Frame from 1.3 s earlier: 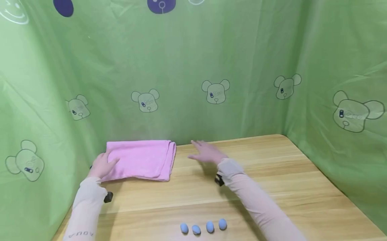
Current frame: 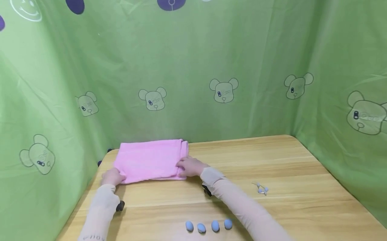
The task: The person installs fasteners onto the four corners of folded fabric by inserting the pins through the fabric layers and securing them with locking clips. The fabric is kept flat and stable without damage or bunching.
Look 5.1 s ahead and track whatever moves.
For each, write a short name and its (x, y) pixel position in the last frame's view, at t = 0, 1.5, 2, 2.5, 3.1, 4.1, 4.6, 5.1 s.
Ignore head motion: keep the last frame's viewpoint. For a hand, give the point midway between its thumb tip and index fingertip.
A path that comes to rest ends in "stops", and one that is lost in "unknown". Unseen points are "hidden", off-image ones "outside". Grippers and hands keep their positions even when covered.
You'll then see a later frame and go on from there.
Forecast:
pink folded towel: (151, 161) (198, 175) (204, 177) stops
blue-headed fastener pin: (257, 184) (257, 184) (257, 184) (257, 184) (257, 184) (258, 185) (255, 176) (235, 173)
left hand: (133, 176) (178, 194) (183, 196) (185, 178) (217, 178) (234, 195) (231, 182) (222, 166)
right hand: (187, 170) (241, 184) (248, 186) (254, 172) (267, 179) (265, 186) (262, 177) (242, 173)

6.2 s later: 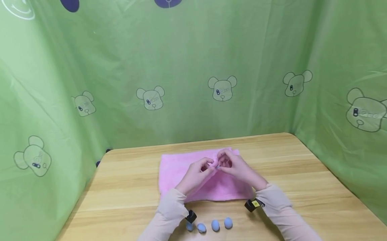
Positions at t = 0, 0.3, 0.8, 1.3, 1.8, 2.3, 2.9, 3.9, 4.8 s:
blue oval locking clip: (190, 227) (190, 227) (190, 227) (190, 227) (190, 227) (190, 227) (201, 182) (210, 155) (212, 158)
left hand: (226, 166) (228, 167) (228, 168) (216, 175) (204, 222) (201, 230) (214, 183) (220, 152) (222, 155)

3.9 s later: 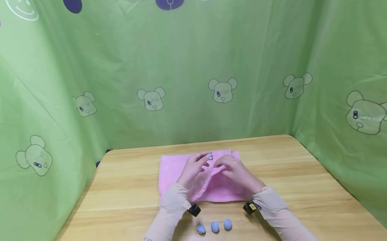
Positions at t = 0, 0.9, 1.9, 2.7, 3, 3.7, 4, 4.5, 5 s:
blue-headed fastener pin: hidden hidden hidden (205, 159) (191, 158) (190, 163) stops
left hand: (220, 153) (222, 157) (228, 165) (210, 159) (197, 162) (191, 156) (209, 159) (239, 192) (239, 197)
right hand: (225, 167) (225, 167) (226, 165) (236, 152) (247, 146) (265, 148) (264, 173) (266, 189) (266, 190)

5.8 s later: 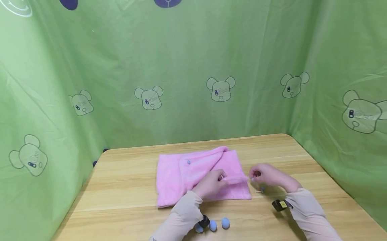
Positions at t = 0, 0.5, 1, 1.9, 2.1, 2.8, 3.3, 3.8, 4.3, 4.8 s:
blue-headed fastener pin: (253, 179) (244, 170) (229, 168) hidden hidden hidden hidden hidden hidden hidden
left hand: (237, 181) (226, 163) (225, 158) (230, 162) (230, 163) (229, 168) (229, 170) (230, 171) (229, 171) (217, 206)
right hand: (260, 179) (251, 169) (237, 167) (231, 155) (231, 160) stops

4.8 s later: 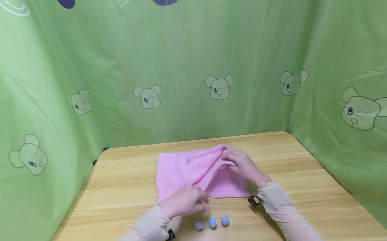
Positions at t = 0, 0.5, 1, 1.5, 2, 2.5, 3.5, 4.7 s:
blue oval locking clip: (198, 226) (199, 224) (204, 210) (210, 161) (213, 149) (215, 151) (219, 153) (220, 156)
left hand: (216, 204) (212, 228) (216, 211) (223, 160) (224, 147) (226, 149) (228, 152) (234, 157)

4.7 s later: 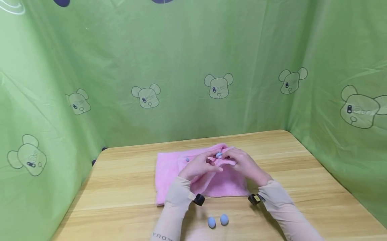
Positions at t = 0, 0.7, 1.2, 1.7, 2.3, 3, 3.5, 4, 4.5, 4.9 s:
blue-headed fastener pin: hidden (222, 162) (197, 151) (193, 156) stops
blue-headed fastener pin: hidden hidden hidden (262, 184) (262, 184) (262, 184) (261, 185) (261, 184) (257, 178) (239, 168)
left hand: (233, 157) (232, 154) (203, 157) (190, 155) (212, 157) (236, 189) (237, 194) (239, 190) (233, 177) (224, 165)
right hand: (231, 159) (233, 156) (244, 145) (254, 140) (266, 165) (269, 185) (270, 186) (270, 185) (265, 177) (246, 168)

